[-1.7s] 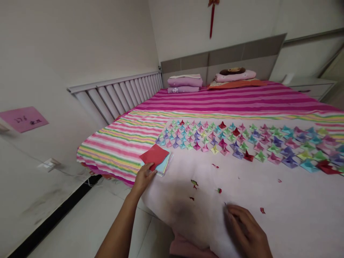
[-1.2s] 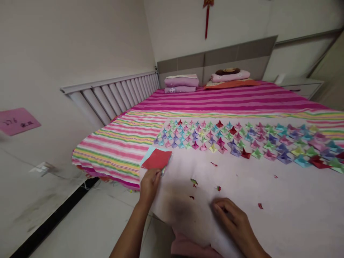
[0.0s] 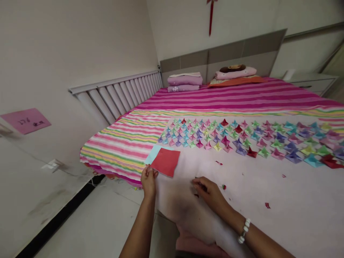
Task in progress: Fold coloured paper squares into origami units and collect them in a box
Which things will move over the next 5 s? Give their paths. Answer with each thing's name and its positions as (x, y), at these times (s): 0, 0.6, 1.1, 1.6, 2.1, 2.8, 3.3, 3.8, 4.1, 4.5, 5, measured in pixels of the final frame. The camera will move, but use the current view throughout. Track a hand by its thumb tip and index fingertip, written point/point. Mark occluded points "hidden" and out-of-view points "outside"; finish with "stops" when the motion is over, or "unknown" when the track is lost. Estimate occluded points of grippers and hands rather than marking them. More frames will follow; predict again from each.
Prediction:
red paper sheet: (166, 162) (170, 157) (170, 156) (172, 156) (202, 165) (217, 191) (239, 210) (238, 198) (240, 184) (223, 184) (226, 187)
left hand: (152, 166)/(150, 164) (158, 166)/(153, 165) (161, 166)/(158, 161) (160, 162)/(158, 158) (161, 157)/(157, 155) (216, 179)/(223, 180) (239, 200)/(225, 171) (224, 184)/(218, 170) (224, 187)/(228, 179) (228, 184)/(227, 176) (235, 193)/(238, 189)
right hand: (196, 185)/(192, 185) (166, 173)/(161, 163) (161, 167)/(161, 161) (170, 154)/(169, 155) (211, 155)/(212, 162) (233, 196)/(230, 182) (252, 197)/(251, 196) (260, 199)/(260, 199) (257, 194)/(254, 189) (261, 214)/(261, 191) (251, 211)/(242, 207)

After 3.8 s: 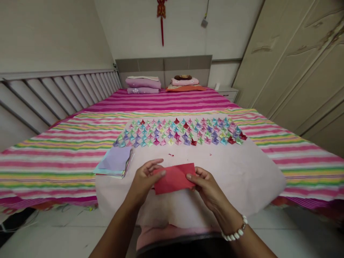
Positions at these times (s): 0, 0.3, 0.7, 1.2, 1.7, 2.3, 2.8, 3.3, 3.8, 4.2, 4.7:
red paper sheet: (175, 178) (177, 168) (165, 171) (167, 173) (167, 173) (176, 177) (182, 188) (179, 185) (176, 186) (176, 192) (176, 189)
left hand: (164, 171)/(163, 161) (162, 172)/(171, 166) (167, 169)/(168, 164) (171, 175)/(175, 172) (176, 182)/(179, 180) (173, 180)/(163, 180) (176, 184)/(174, 181) (172, 181)/(170, 179) (173, 178)/(178, 183) (174, 182)/(177, 176) (173, 180)/(177, 175)
right hand: (187, 174)/(189, 175) (186, 171)/(187, 169) (189, 185)/(187, 168) (183, 185)/(177, 184) (180, 178)/(181, 180) (178, 180)/(179, 179) (184, 172)/(184, 171) (176, 184)/(179, 169) (183, 172)/(178, 172) (181, 173)/(178, 172) (181, 176)/(178, 170)

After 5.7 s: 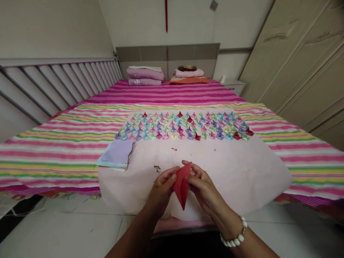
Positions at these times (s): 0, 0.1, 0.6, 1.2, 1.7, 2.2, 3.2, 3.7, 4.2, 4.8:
red paper sheet: (182, 184) (183, 184) (181, 178) (180, 179) (180, 183) (183, 179) (185, 181) (182, 170) (182, 173) (183, 173)
left hand: (177, 174)/(179, 168) (177, 174)/(177, 168) (177, 173)/(177, 166) (174, 177)/(175, 164) (174, 180)/(177, 165) (179, 185)/(182, 170) (181, 179)/(177, 168) (185, 179)/(182, 171) (179, 177)/(174, 166) (177, 178)/(178, 175)
right hand: (184, 176)/(183, 162) (184, 178)/(182, 166) (180, 175)/(178, 177) (184, 175)/(180, 174) (188, 175)/(180, 172) (194, 179)/(185, 173) (186, 174)/(188, 162) (185, 174)/(185, 173) (185, 176)/(185, 165) (185, 177)/(185, 162)

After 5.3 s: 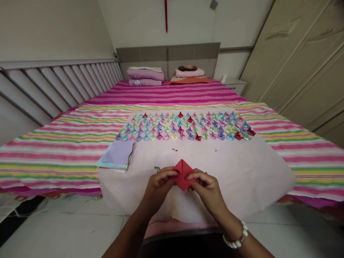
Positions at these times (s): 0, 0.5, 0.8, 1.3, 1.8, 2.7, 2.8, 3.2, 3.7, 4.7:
red paper sheet: (183, 175) (184, 176) (183, 176) (185, 176) (183, 177) (182, 180) (182, 181) (182, 180) (184, 172) (185, 182)
left hand: (175, 180)/(179, 175) (178, 182)/(181, 184) (177, 180)/(172, 174) (178, 177)/(180, 176) (180, 180)/(180, 177) (180, 179)/(181, 179) (181, 180)/(181, 177) (184, 180)/(183, 180) (182, 176)/(182, 182) (179, 180)/(178, 186)
right hand: (188, 181)/(187, 179) (188, 183)/(183, 177) (189, 183)/(183, 178) (191, 180)/(185, 165) (188, 176)/(189, 160) (184, 180)/(184, 180) (183, 180)/(183, 182) (184, 177)/(184, 181) (187, 171)/(189, 176) (187, 176)/(185, 177)

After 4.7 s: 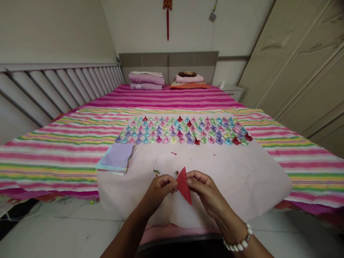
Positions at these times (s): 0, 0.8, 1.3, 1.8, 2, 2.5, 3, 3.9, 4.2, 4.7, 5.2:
red paper sheet: (183, 186) (184, 177) (184, 181) (185, 181) (184, 177) (186, 178) (185, 175) (190, 185) (186, 181) (181, 177) (183, 174)
left hand: (178, 183)/(177, 189) (187, 180)/(186, 174) (181, 183)/(186, 171) (182, 176)/(183, 172) (182, 177)/(180, 169) (182, 179)/(182, 183) (184, 183)/(184, 189) (185, 180)/(184, 185) (186, 179)/(184, 185) (181, 172)/(182, 177) (181, 178)/(175, 169)
right hand: (186, 179)/(184, 180) (186, 178)/(181, 179) (189, 178)/(183, 176) (190, 178)/(186, 172) (183, 179)/(185, 176) (187, 176)/(188, 174) (187, 175)/(187, 176) (190, 173)/(191, 179) (186, 175)/(186, 178) (184, 178)/(186, 181) (184, 180)/(187, 183)

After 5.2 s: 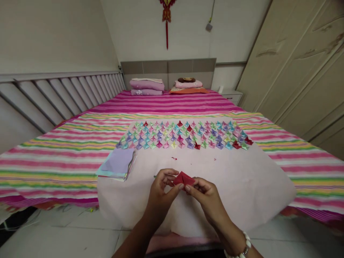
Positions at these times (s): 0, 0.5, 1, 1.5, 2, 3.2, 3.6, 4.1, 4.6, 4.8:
red paper sheet: (183, 180) (183, 181) (181, 181) (180, 180) (181, 176) (185, 182) (182, 183) (182, 187) (183, 185) (181, 184)
left hand: (181, 184)/(176, 174) (180, 183)/(182, 181) (180, 188)/(187, 184) (181, 184)/(177, 168) (181, 180)/(175, 170) (171, 174)/(178, 177) (181, 183)/(182, 186) (178, 183)/(183, 180) (184, 187)/(180, 185) (183, 186)/(178, 175)
right hand: (185, 186)/(187, 189) (181, 188)/(184, 190) (183, 187)/(184, 190) (183, 183)/(182, 189) (188, 178)/(186, 189) (186, 184)/(188, 186) (182, 187)/(183, 185) (185, 184)/(185, 180) (189, 183)/(183, 178) (190, 179)/(184, 174)

